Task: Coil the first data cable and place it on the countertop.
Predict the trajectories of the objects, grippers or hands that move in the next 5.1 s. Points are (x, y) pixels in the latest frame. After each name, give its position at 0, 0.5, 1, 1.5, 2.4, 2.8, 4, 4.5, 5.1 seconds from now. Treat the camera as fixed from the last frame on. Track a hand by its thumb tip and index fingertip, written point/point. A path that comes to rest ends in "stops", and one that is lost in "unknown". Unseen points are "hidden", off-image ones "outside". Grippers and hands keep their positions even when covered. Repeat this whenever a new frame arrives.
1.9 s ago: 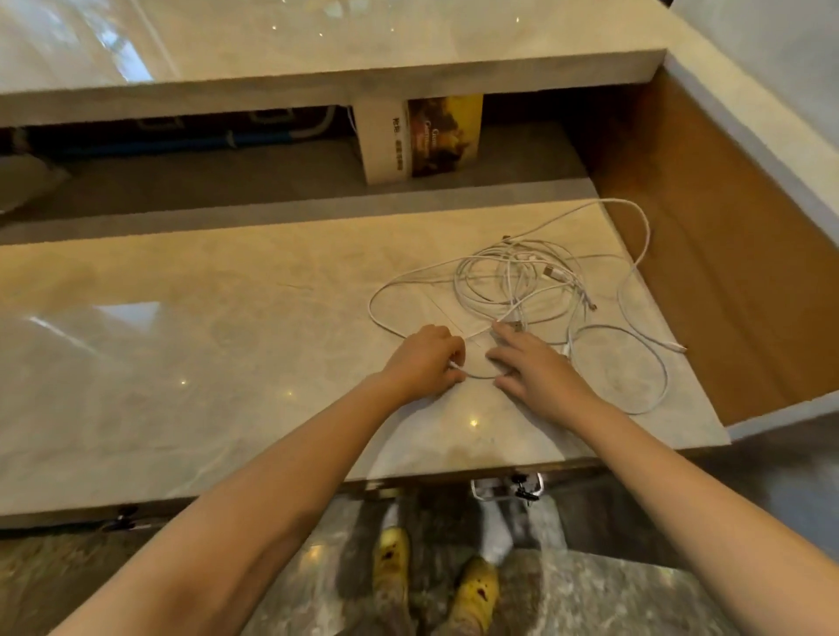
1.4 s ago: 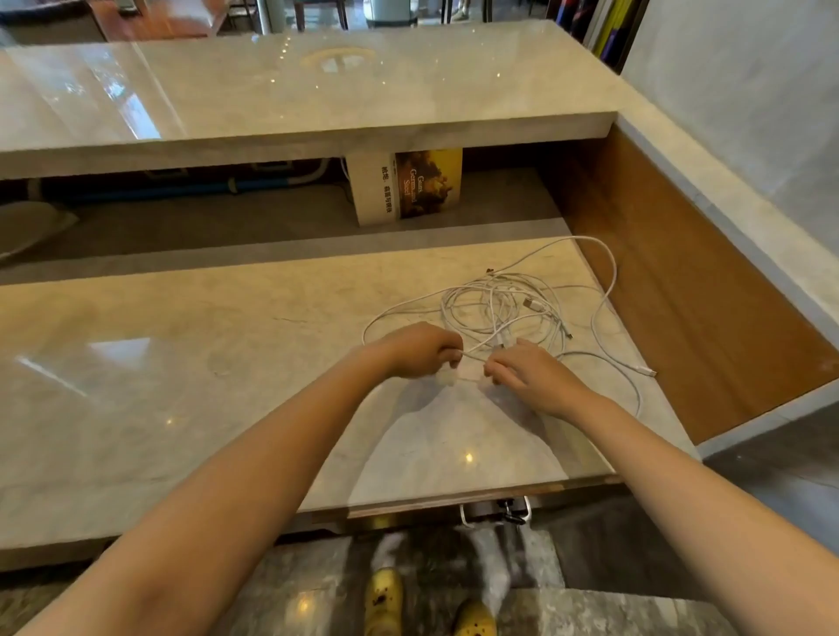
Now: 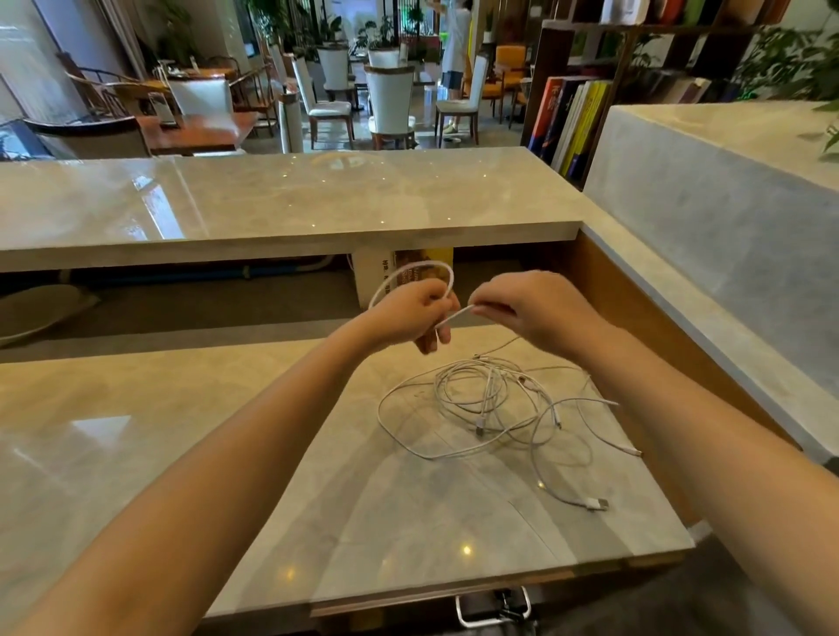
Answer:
white data cable: (448, 312) (454, 272) (467, 278) (409, 253) (434, 311) (451, 303) (448, 304) (393, 288) (402, 338)
left hand: (451, 302)/(457, 309) (455, 248)/(463, 282) (431, 260)/(445, 272) (356, 226)/(367, 231) (405, 263)/(412, 284) (418, 279)/(430, 302) (409, 285)/(427, 304) (352, 259)/(364, 264) (395, 320)/(399, 340)
right hand: (472, 304)/(467, 302) (483, 258)/(463, 274) (501, 242)/(482, 257) (528, 322)/(523, 344) (450, 262)/(430, 301) (470, 253)/(463, 276) (455, 285)/(453, 308) (463, 371)/(464, 385) (439, 334)/(444, 325)

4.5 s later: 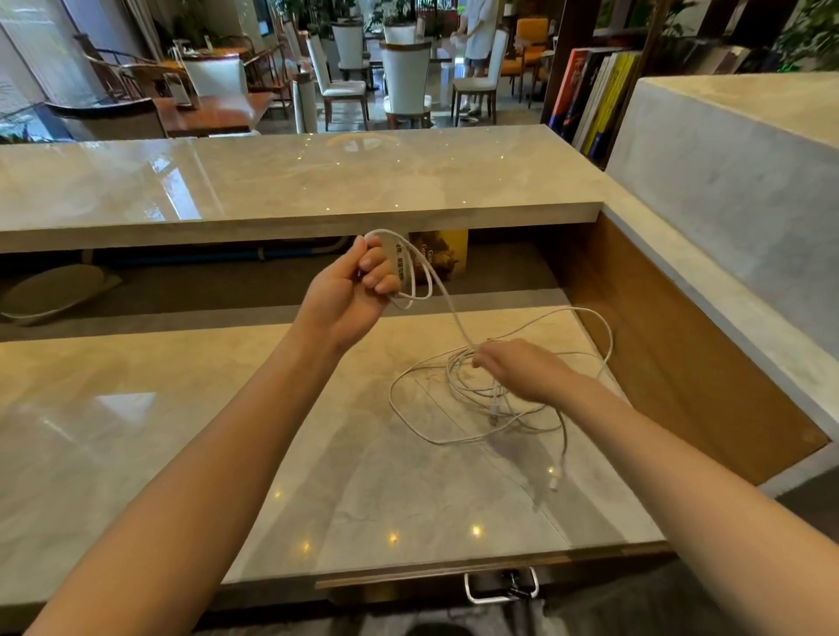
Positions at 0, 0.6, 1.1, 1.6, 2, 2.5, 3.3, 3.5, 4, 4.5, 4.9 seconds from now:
white data cable: (406, 269) (413, 321) (424, 345) (414, 338) (420, 339) (427, 330) (441, 314) (442, 316) (430, 322) (432, 328) (414, 342)
left hand: (365, 239)/(377, 244) (407, 302)/(411, 322) (406, 300)/(409, 321) (401, 302)/(406, 326) (402, 306)/(410, 329) (398, 284)/(416, 301) (407, 285)/(430, 292) (405, 289)/(420, 290) (394, 294)/(413, 295) (402, 293)/(421, 298) (387, 318)/(399, 321)
right hand: (475, 355)/(477, 369) (452, 317)/(458, 307) (452, 306)/(437, 330) (433, 334)/(421, 328) (440, 350)/(435, 344) (469, 351)/(479, 356) (452, 339)/(447, 330) (457, 340)/(447, 331) (436, 345)/(429, 339) (436, 342)/(431, 338) (433, 343)/(427, 352)

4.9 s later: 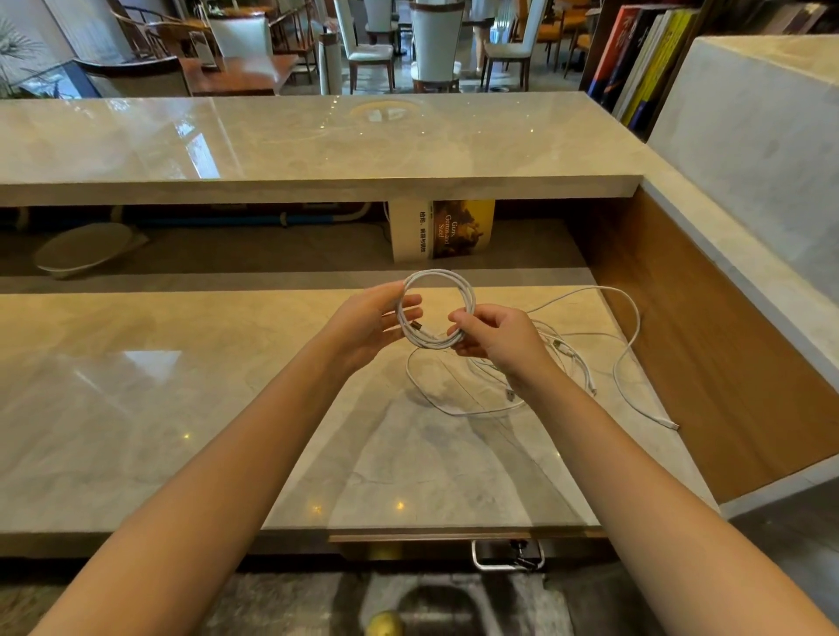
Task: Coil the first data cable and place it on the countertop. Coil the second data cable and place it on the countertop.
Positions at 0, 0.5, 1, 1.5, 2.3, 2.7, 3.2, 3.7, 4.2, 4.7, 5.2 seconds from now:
white data cable: (437, 309) (358, 334) (349, 315) (361, 303) (335, 384) (340, 382) (370, 394) stops
white data cable: (452, 388) (452, 388) (452, 388) (452, 388) (452, 388) (419, 360) (472, 358) (541, 298) (533, 326) (526, 313) (489, 308)
left hand: (409, 285)/(421, 290) (357, 338)/(366, 343) (349, 330)/(356, 326) (360, 319)/(369, 319) (319, 399)/(315, 399) (329, 371)/(328, 364) (469, 410)/(470, 412) (462, 308)/(454, 292) (476, 329)/(498, 338) (473, 305)/(486, 315) (448, 345)/(461, 360)
right hand: (455, 312)/(448, 322) (395, 346)/(391, 355) (399, 334)/(401, 342) (399, 327)/(396, 322) (383, 407)/(380, 406) (433, 395)/(436, 389) (461, 402)/(473, 411) (555, 303)/(529, 312) (559, 264)/(558, 246) (504, 295)/(497, 315) (572, 201)/(546, 220)

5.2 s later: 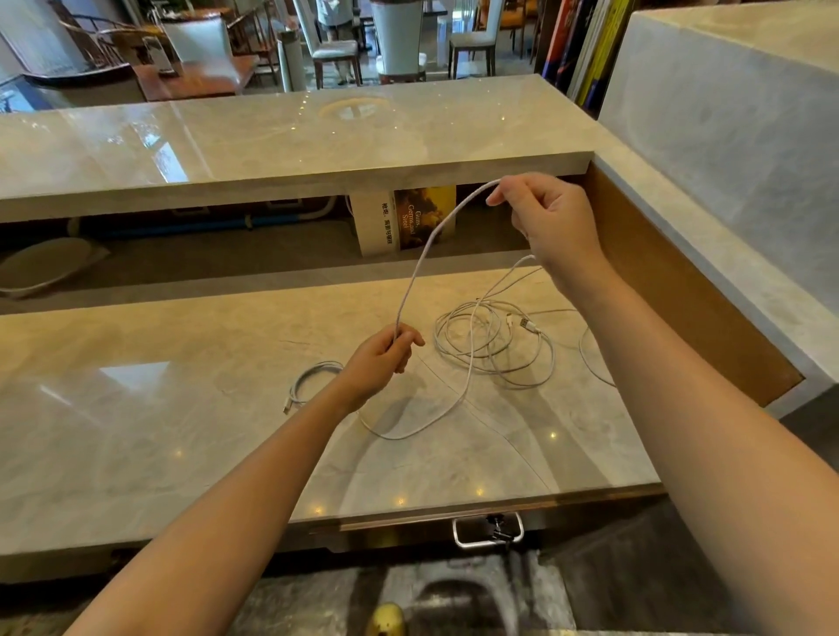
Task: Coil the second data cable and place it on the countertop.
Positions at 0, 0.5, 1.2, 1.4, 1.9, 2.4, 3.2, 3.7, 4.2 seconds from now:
white data cable: (414, 282) (410, 322) (420, 301) (427, 298) (359, 263) (406, 296) (334, 269) (330, 306) (328, 315)
left hand: (409, 331)/(424, 344) (420, 279)/(442, 289) (404, 272)/(426, 308) (410, 284)/(427, 299) (334, 239)/(343, 244) (401, 279)/(418, 306) (316, 251)/(319, 259) (382, 297)/(399, 308) (361, 282)/(368, 295)
right hand: (508, 177)/(486, 198) (435, 351)/(448, 362) (438, 275)/(433, 312) (448, 265)/(431, 294) (470, 317)/(471, 341) (429, 257)/(437, 258) (455, 297)/(442, 323) (374, 285)/(377, 274) (384, 304)/(384, 321)

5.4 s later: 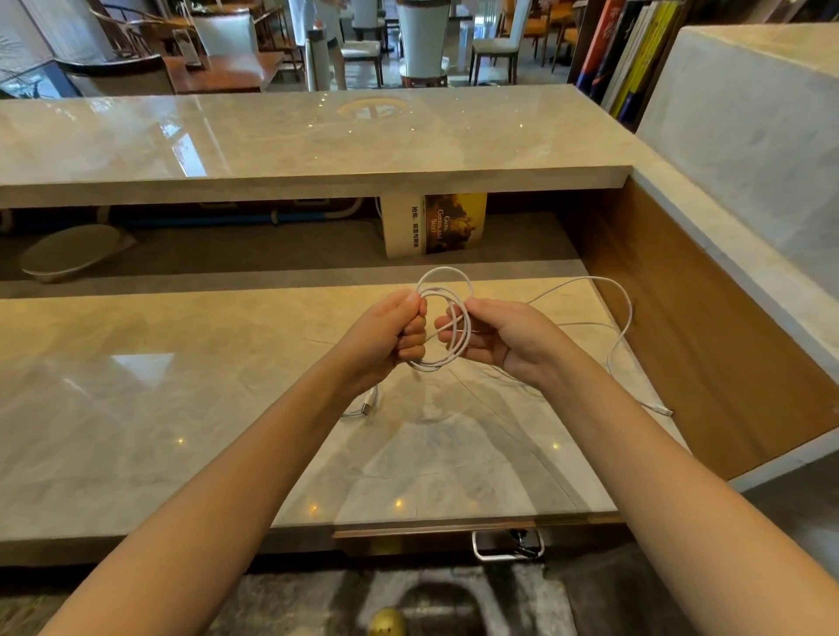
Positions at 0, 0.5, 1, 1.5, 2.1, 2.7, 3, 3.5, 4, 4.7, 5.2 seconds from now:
white data cable: (439, 324) (451, 319) (424, 298) (441, 303) (441, 299) (441, 314) (444, 310) (440, 316) (434, 325) (426, 346) (409, 351)
left hand: (416, 294)/(427, 314) (428, 293)/(441, 312) (392, 269)/(408, 284) (412, 284)/(422, 292) (406, 282)/(424, 297) (413, 288)/(433, 295) (424, 281)/(447, 291) (377, 285)/(393, 288) (406, 290)/(448, 314) (424, 337)/(419, 328) (392, 314)/(405, 315)
right hand: (465, 303)/(445, 315) (450, 317)/(448, 318) (488, 318)/(483, 332) (453, 321)/(442, 316) (456, 312)/(447, 305) (456, 314)/(446, 307) (463, 290)/(451, 305) (461, 310)/(444, 319) (453, 295)/(446, 316) (438, 332)/(429, 355) (421, 340)/(415, 358)

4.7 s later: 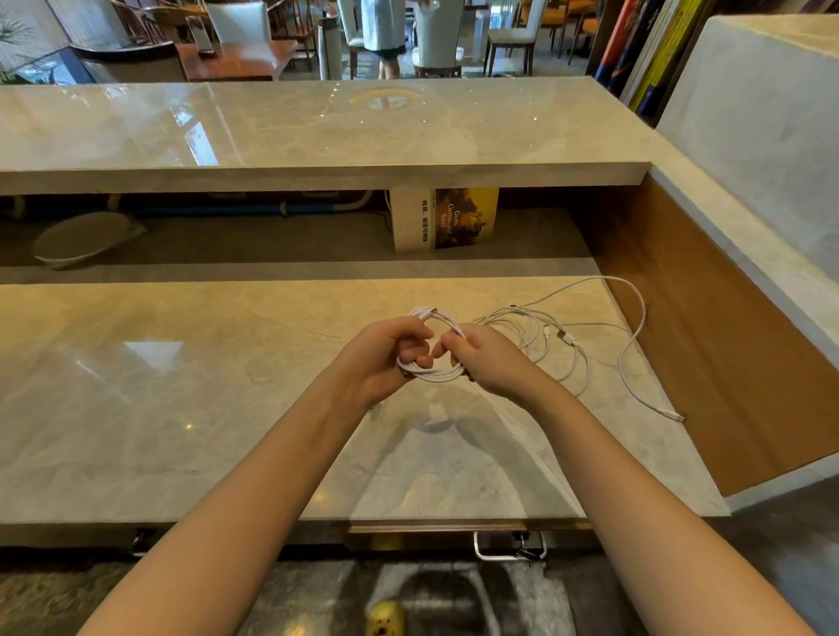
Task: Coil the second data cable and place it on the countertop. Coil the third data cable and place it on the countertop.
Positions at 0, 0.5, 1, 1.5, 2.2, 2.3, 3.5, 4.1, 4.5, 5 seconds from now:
white data cable: (433, 345) (415, 349) (353, 364) (350, 379) stops
white data cable: (537, 341) (537, 341) (537, 341) (537, 341) (537, 341) (494, 319) (675, 344) (625, 251) (582, 265) (547, 207)
left hand: (431, 335)/(426, 326) (398, 311)/(412, 312) (343, 344)/(346, 343) (335, 379)/(332, 367) (407, 330)/(414, 316) (456, 351)/(465, 329) (559, 302)/(573, 320) (511, 250)/(523, 250) (481, 293)/(494, 308) (446, 234)/(462, 230)
right hand: (445, 330)/(435, 353) (427, 338)/(421, 355) (376, 354)/(375, 359) (373, 368)/(373, 361) (489, 348)/(491, 331) (507, 370)/(506, 360) (579, 203)/(566, 195) (563, 216)/(544, 226) (617, 204)/(596, 209) (578, 248)/(562, 258)

